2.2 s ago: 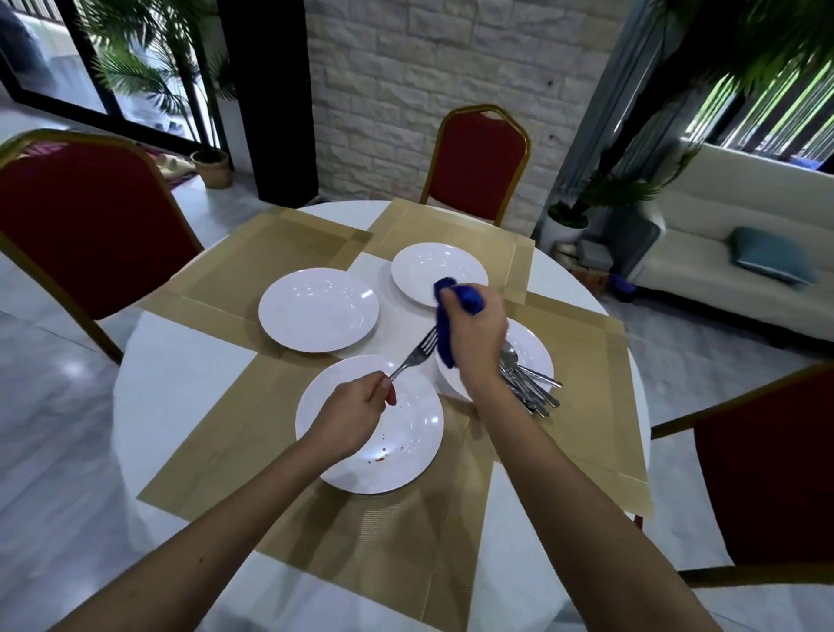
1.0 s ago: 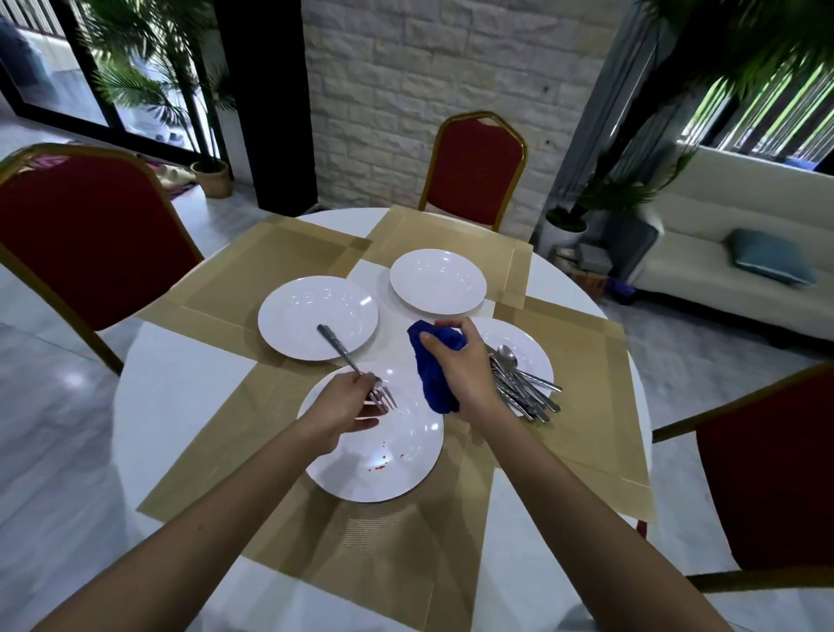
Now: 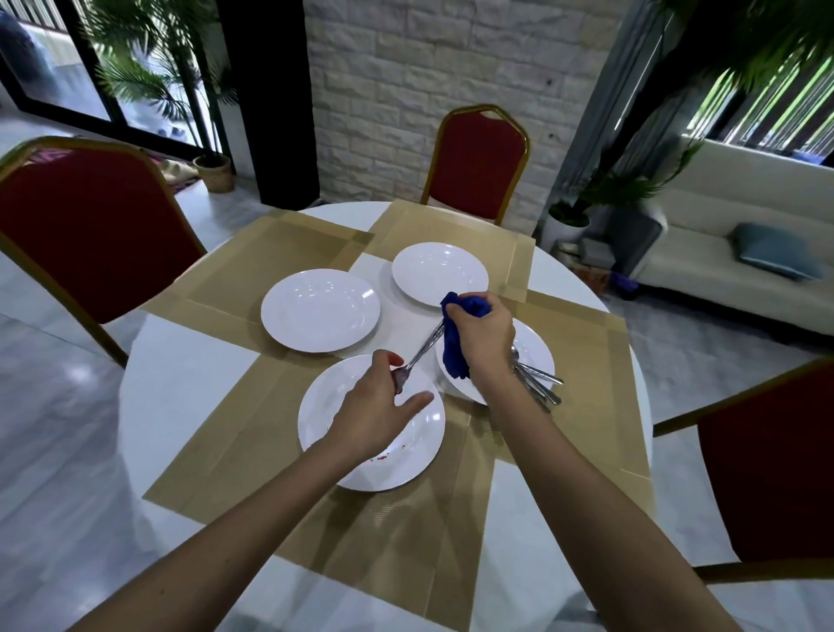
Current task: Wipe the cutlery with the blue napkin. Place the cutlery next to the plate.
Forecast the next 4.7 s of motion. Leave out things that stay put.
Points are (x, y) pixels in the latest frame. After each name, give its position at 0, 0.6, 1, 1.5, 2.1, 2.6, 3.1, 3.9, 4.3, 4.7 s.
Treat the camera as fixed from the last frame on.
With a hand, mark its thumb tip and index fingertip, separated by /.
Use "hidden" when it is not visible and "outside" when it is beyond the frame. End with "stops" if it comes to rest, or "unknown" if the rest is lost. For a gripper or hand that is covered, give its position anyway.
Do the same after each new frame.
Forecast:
blue napkin: (457, 332) (460, 370) (524, 389) (511, 386) (349, 376) (375, 365) (410, 341) (383, 265) (376, 360) (489, 277)
white plate: (371, 422) (371, 422) (371, 422) (373, 421) (354, 334) (354, 316) (356, 311) (407, 344) (364, 305) (388, 308)
silver fork: (422, 349) (422, 371) (497, 352) (493, 353) hidden hidden hidden hidden hidden hidden
left hand: (423, 386)/(403, 363) (391, 378)/(402, 387) (325, 432)/(289, 409) (328, 429)/(317, 421) (286, 310)/(325, 308) (284, 282)/(318, 276) (289, 275)/(322, 269) (342, 287)/(370, 285) (313, 282)/(326, 271) (311, 292)/(323, 300)
right hand: (449, 302)/(460, 296) (439, 343)/(446, 338) (532, 364)/(541, 381) (516, 359)/(541, 371) (356, 386)/(337, 349) (385, 377)/(362, 346) (417, 356)/(406, 326) (392, 281)/(385, 235) (356, 375)/(366, 344) (443, 281)/(457, 261)

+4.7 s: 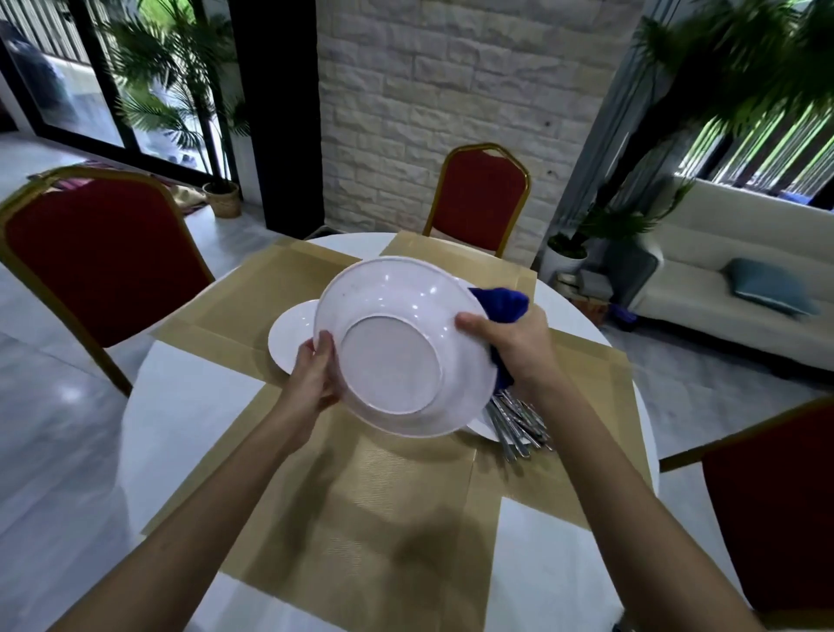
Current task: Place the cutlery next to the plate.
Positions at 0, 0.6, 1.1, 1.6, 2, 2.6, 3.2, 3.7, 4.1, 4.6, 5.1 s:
blue napkin: (502, 317) (414, 300) (452, 290) (384, 336) (472, 375) (470, 373) (420, 439) (413, 509) (535, 536) (545, 576) (545, 576)
white plate: (404, 347) (413, 370) (416, 360) (405, 386) (424, 353) (421, 422) (393, 459) (384, 472) (378, 478) (378, 484) (333, 470)
left hand: (325, 327)/(335, 333) (361, 324)/(382, 314) (342, 322)/(364, 316) (356, 326)/(384, 324) (392, 384)/(413, 365) (347, 388)/(358, 367) (319, 415)/(338, 417) (321, 431)/(336, 432) (329, 442)/(339, 448) (329, 466)/(314, 421) (269, 458)/(256, 411)
right hand: (456, 320)/(470, 301) (396, 332)/(389, 296) (447, 300)/(444, 275) (384, 362)/(380, 325) (468, 325)/(465, 341) (478, 390)/(483, 370) (426, 465)/(413, 430) (432, 528)/(413, 498) (538, 565)/(544, 527) (435, 490)/(460, 468) (363, 466)/(384, 430)

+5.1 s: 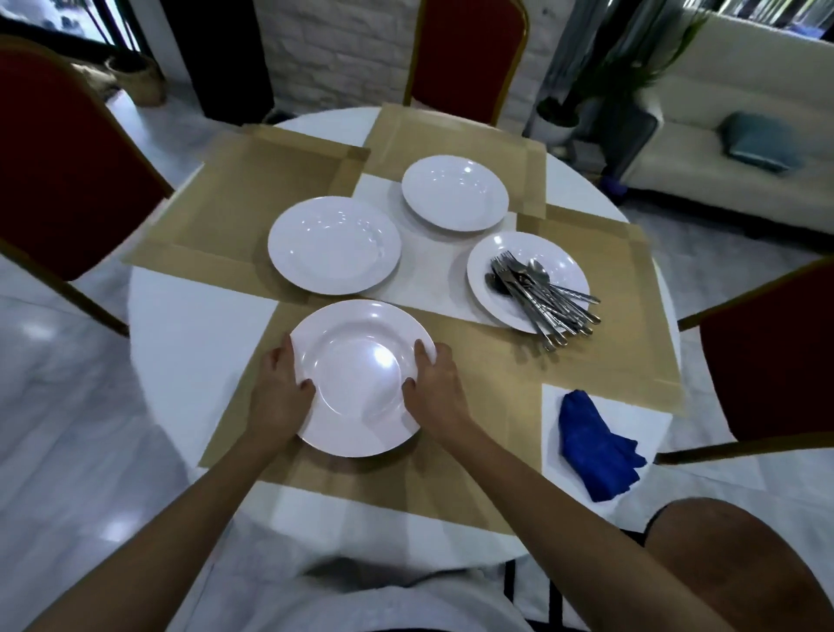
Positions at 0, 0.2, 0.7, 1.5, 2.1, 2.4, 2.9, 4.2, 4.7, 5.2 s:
white plate: (361, 378) (322, 383) (311, 370) stops
white plate: (335, 245) (335, 245) (335, 245) (295, 176) (284, 166) stops
white plate: (455, 193) (455, 193) (455, 193) (455, 193) (455, 193) (451, 191) (484, 159) (500, 158) stops
white plate: (528, 281) (528, 281) (528, 281) (528, 281) (528, 281) (528, 281) (528, 281) (529, 283) (595, 311) (608, 312)
left hand: (310, 379)/(283, 334) (268, 383)/(235, 342) (287, 287)/(269, 261) (269, 192)/(235, 163) (296, 158)/(282, 136) (412, 186)/(398, 163) (451, 165)/(438, 143) (496, 264)/(494, 249) (561, 300)/(558, 277) (606, 311)/(607, 289)
right hand: (409, 374)/(422, 337) (370, 376)/(384, 336) (384, 277)/(395, 251) (334, 184)/(342, 172) (362, 160)/(367, 155) (475, 191)/(481, 176) (523, 162)/(528, 162) (594, 289)/(574, 278) (661, 310)/(641, 301) (646, 303)/(639, 294)

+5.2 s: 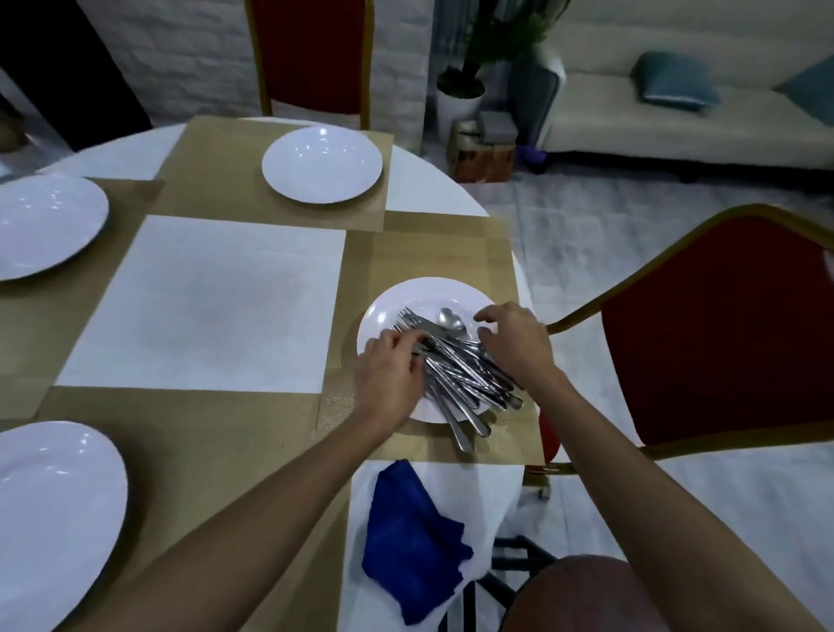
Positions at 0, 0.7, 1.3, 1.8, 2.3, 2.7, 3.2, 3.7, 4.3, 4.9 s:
silver fork: hidden (436, 337) (360, 354) (191, 499) (170, 521) stops
silver spoon: hidden (475, 352) (476, 322) (298, 423) (231, 506) (224, 513) (227, 500) (232, 496) (225, 494) (225, 494)
left hand: (418, 354)/(420, 324) (444, 359)/(444, 358) (358, 375)/(360, 368) (164, 542)/(180, 529) (150, 625)/(158, 570) outside/(153, 575) (159, 618)/(154, 560) (168, 616)/(154, 564) outside/(119, 616) outside/(110, 620)
right hand: (482, 327)/(478, 314) (483, 353)/(477, 357) (472, 325)/(480, 331) (284, 432)/(292, 440) (215, 534)/(218, 523) (202, 541)/(207, 545) (198, 530)/(219, 521) (205, 527)/(227, 521) (355, 413)/(349, 426) (471, 371)/(459, 370)

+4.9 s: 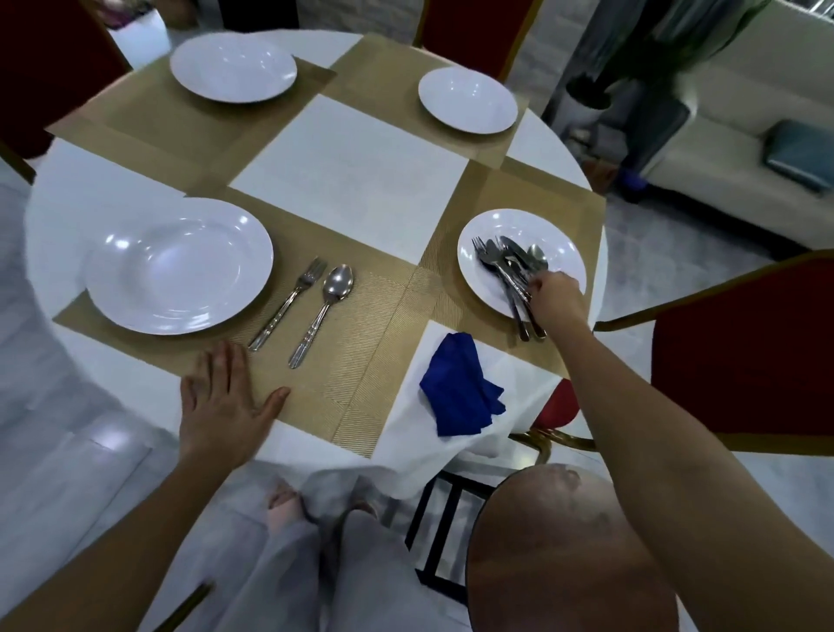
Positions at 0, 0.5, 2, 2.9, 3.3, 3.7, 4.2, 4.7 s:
silver table knife: (524, 263) (534, 276) (354, 332) (307, 377) stops
silver spoon: hidden hidden (540, 287) (540, 287) (545, 285) (549, 284) (551, 267) (536, 205)
silver fork: hidden hidden hidden hidden hidden (497, 269) (499, 274) (488, 214)
left hand: (282, 385)/(236, 348) (283, 385)/(235, 347) (278, 384)/(284, 359) (276, 397)/(278, 362) (382, 317)/(390, 304) (485, 280)/(499, 270) (509, 275)/(504, 277) (488, 210)/(493, 209)
right hand: (547, 288)/(535, 288) (554, 299)/(556, 301) (337, 347)/(334, 356) (356, 339)/(352, 354) (513, 278)/(503, 292) (557, 287)/(558, 285) (561, 271)/(554, 268) (544, 208)/(542, 204)

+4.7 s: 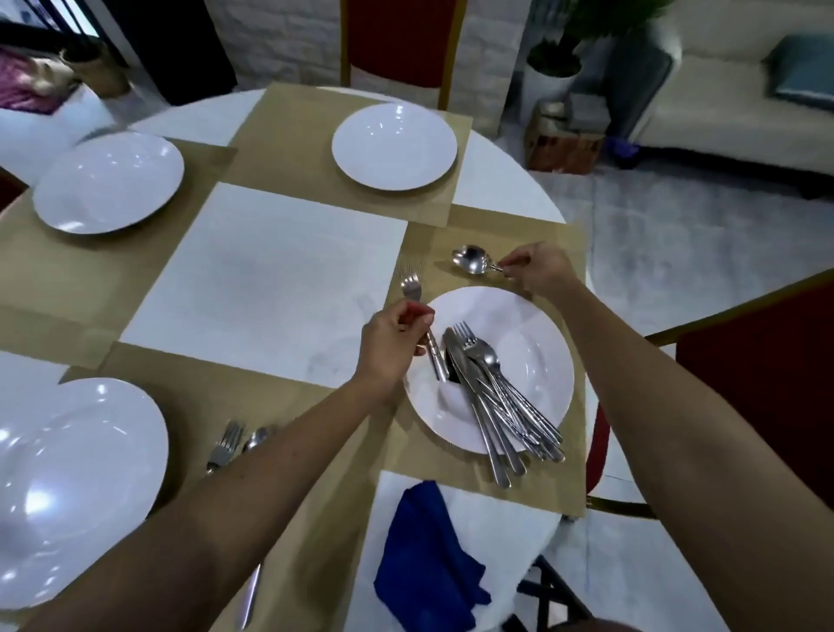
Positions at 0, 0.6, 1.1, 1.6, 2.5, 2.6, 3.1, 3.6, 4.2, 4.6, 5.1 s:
silver spoon: (495, 267) (484, 280) (491, 283) stops
silver fork: (425, 326) (430, 293) (468, 229) (492, 258) stops
silver table knife: hidden hidden hidden (488, 404) (488, 404) (488, 404) (486, 406) (484, 403) (491, 228) (482, 237) (489, 238)
left hand: (425, 317)/(431, 315) (421, 284)/(428, 279) (459, 235)/(465, 218) (410, 305)/(413, 292) (415, 319)/(418, 287) (415, 319)/(418, 287) (413, 319)/(416, 289) (412, 317)/(416, 289) (407, 314)/(414, 294) stops
right hand: (504, 273)/(502, 266) (494, 284)/(490, 279) (492, 237)/(482, 244) (526, 258)/(520, 259) (529, 275)/(523, 259) (536, 271)/(532, 255) (470, 373)/(484, 365) (462, 394)/(481, 384) (494, 236)/(494, 231) (483, 240)/(479, 232) (485, 239)/(484, 229)

